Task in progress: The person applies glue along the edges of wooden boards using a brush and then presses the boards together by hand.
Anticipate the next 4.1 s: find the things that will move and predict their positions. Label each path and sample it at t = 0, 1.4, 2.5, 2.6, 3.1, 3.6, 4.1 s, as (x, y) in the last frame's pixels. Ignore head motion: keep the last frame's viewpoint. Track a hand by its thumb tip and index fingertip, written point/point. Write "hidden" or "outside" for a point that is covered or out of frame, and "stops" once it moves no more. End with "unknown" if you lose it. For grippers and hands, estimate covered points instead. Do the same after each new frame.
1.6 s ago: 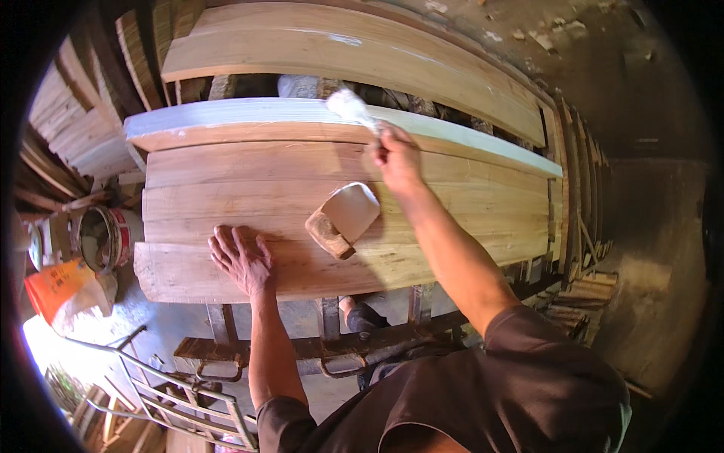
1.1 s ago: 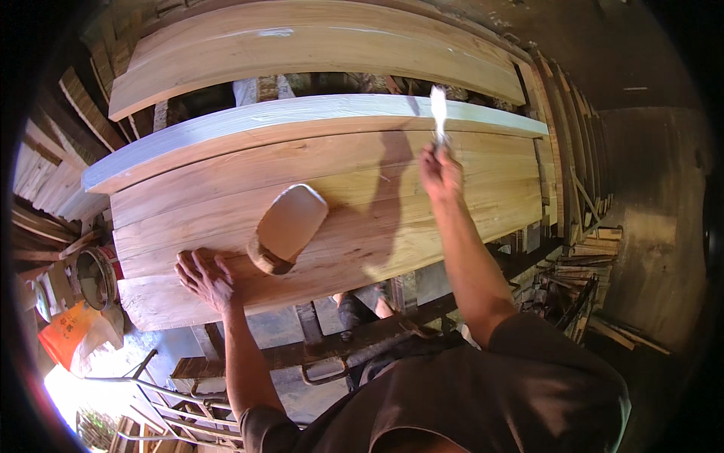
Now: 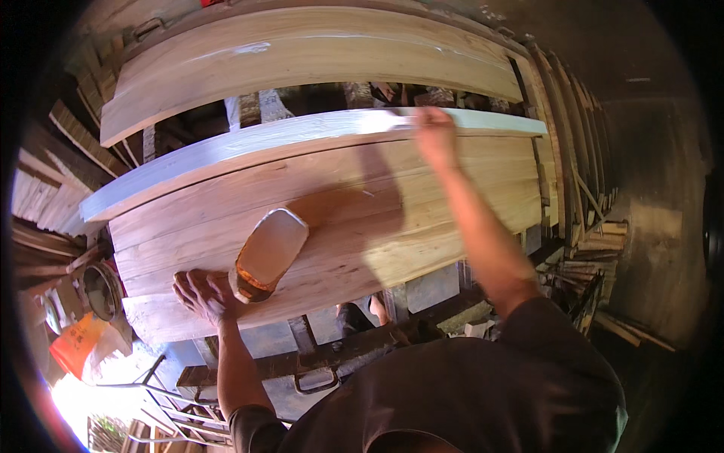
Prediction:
glue brush: (398, 119) (265, 136) (89, 188) (79, 186) (296, 126) (294, 224) (310, 228)
right hand: (417, 109)/(417, 122) (285, 112)/(292, 128) (76, 173)/(89, 173) (71, 171)/(80, 176) (314, 103)/(319, 112) (316, 220)/(313, 218) (355, 229)/(351, 204)

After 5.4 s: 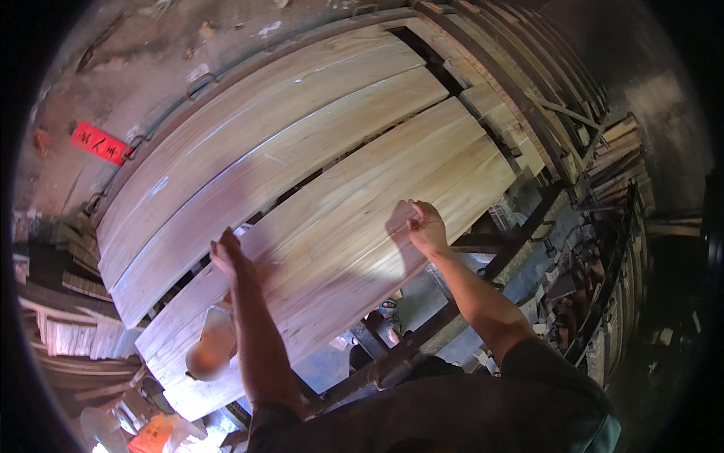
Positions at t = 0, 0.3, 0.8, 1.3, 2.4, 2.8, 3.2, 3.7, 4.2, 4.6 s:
wide wooden board: (277, 173) (277, 175) (290, 180) (295, 172) (285, 156) (284, 164) (281, 184) (273, 185) (281, 182) (280, 158)
left hand: (224, 230)/(224, 229) (215, 227)/(212, 231) (226, 241)/(217, 242) (231, 235)/(222, 236) (225, 227)/(218, 230) (222, 230)/(216, 232) (225, 221)/(219, 223) (213, 228)/(225, 236) (210, 209)/(215, 219) (288, 174)/(265, 176)
right hand: (409, 220)/(412, 203) (373, 168)/(378, 140) (353, 142)/(362, 122) (357, 142)/(366, 117) (347, 146)/(355, 126) (348, 149)/(350, 131) (359, 141)/(355, 128) (371, 133)/(365, 120) (387, 133)/(381, 124) (358, 140)/(357, 126)

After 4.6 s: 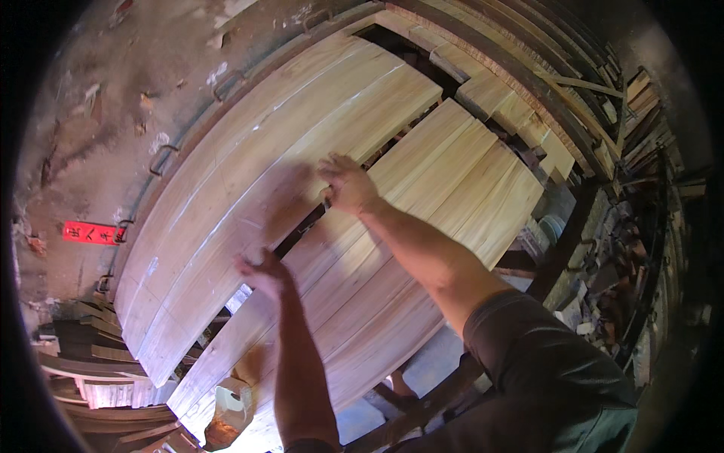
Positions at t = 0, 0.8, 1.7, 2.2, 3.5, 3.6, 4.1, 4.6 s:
wide wooden board: (275, 202) (294, 199) (292, 205) (296, 198) (295, 200) (297, 197) (282, 209) (229, 248)
left hand: (260, 246)/(239, 250) (329, 227)/(303, 222) (327, 237)/(301, 229) (326, 235)/(300, 228) (330, 236)/(307, 225) (330, 234)/(307, 221) (328, 236)/(302, 227) (333, 232)/(306, 225)
right hand: (327, 188)/(322, 171) (418, 89)/(416, 86) (394, 77)/(391, 85) (402, 76)/(401, 83) (407, 86)/(405, 92) (408, 84)/(407, 91) (347, 154)/(337, 124) (351, 167)/(345, 152)

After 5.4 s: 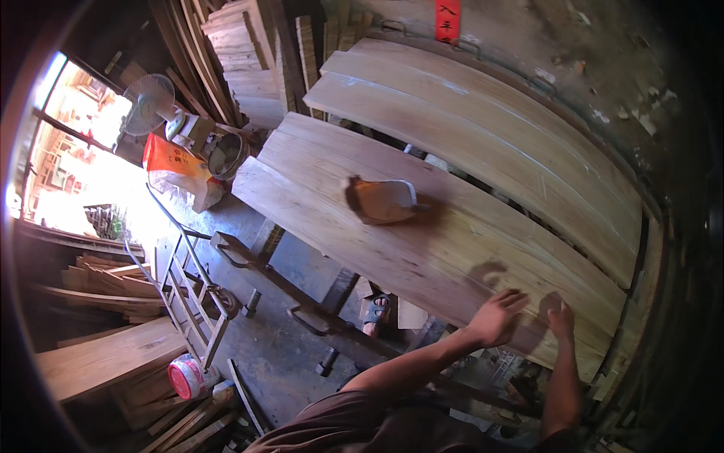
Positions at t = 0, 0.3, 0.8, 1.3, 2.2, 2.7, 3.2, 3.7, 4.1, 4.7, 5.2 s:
glue brush: (416, 207) (416, 207) (416, 207) (416, 207) (416, 207) (416, 207) (356, 194) (342, 201) (343, 202) (332, 199) (334, 193)
cut plastic glue jug: (380, 200) (380, 200) (380, 200) (380, 200) (380, 200) (375, 205) (325, 202) (308, 205) (307, 205) (306, 184) (310, 181)
narrow wooden board: (458, 195) (458, 195) (458, 195) (458, 195) (458, 195) (458, 195) (458, 195) (419, 211) (422, 209) (432, 198) (432, 198)
left hand: (516, 317)/(527, 296) (359, 284)/(361, 267) (302, 293)/(300, 273) (297, 303)/(298, 284) (332, 144)/(335, 130) (353, 233)/(371, 182) (309, 222)/(314, 181) (287, 224)/(291, 186) (286, 221)/(291, 183) (289, 195)/(286, 162) (294, 189)/(291, 156)
right hand: (545, 315)/(557, 302) (451, 330)/(458, 311) (367, 322)/(377, 303) (334, 262)/(344, 235) (321, 281)/(336, 242) (461, 296)/(463, 299) (409, 165)/(416, 170) (435, 166)/(442, 187) (425, 200)/(438, 182) (324, 201)/(325, 187) (329, 185)/(331, 189)

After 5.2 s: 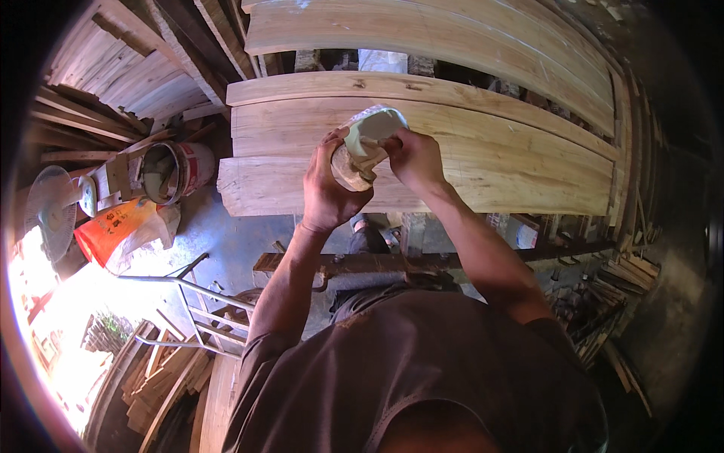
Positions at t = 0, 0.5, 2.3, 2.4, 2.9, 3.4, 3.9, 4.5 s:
glue brush: (382, 142) (393, 100) (488, 105) (492, 106) (532, 122) (542, 196) (539, 177) (552, 113)
cut plastic glue jug: (366, 146) (340, 114) (338, 150) (340, 150) (398, 159) (532, 222) (541, 195) (508, 119)
left hand: (367, 169)/(343, 132) (342, 146)/(314, 102) (336, 182)/(312, 140) (339, 182)/(316, 139) (401, 197)/(383, 154) (534, 257)/(542, 235) (546, 228)/(552, 197) (525, 155)/(516, 121)
right hand: (389, 140)/(394, 143) (432, 95)/(429, 105) (506, 110)/(505, 108) (510, 112)/(510, 109) (555, 139)/(557, 141) (558, 218)/(559, 217) (572, 187)/(569, 198) (580, 126)/(578, 130)

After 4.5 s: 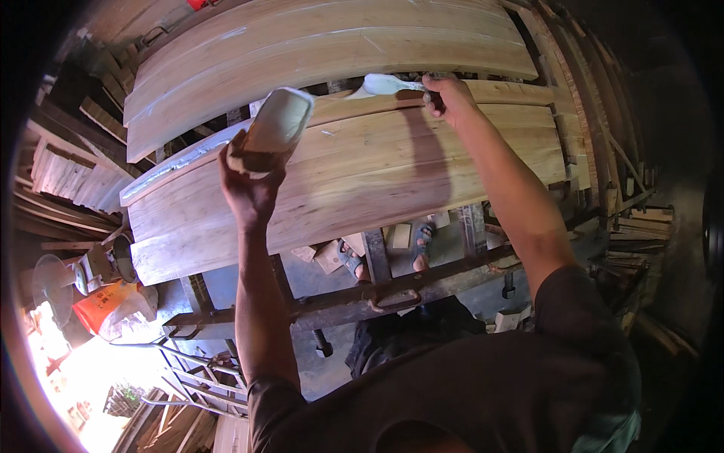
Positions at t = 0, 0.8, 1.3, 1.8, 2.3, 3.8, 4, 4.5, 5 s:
glue brush: (396, 85) (525, 90) (550, 95) (546, 96) (473, 88) (448, 96) (535, 100) (363, 93) (482, 86)
cut plastic glue jug: (271, 131) (351, 173) (344, 179) (340, 185) (335, 185) (333, 184) (331, 186) (343, 178) (332, 181)
left hand: (284, 161)/(246, 134) (352, 203)/(322, 176) (349, 206)/(316, 187) (349, 211)/(312, 188) (339, 221)/(307, 188) (339, 211)/(305, 187) (330, 213)/(306, 190) (349, 211)/(316, 181) (335, 209)/(301, 185)
right hand: (424, 76)/(427, 83) (540, 89)/(539, 93) (553, 101)/(555, 96) (557, 98)/(556, 99) (482, 86)/(478, 85) (467, 98)/(464, 95) (542, 105)/(540, 103) (385, 85)/(383, 86) (488, 83)/(485, 83)

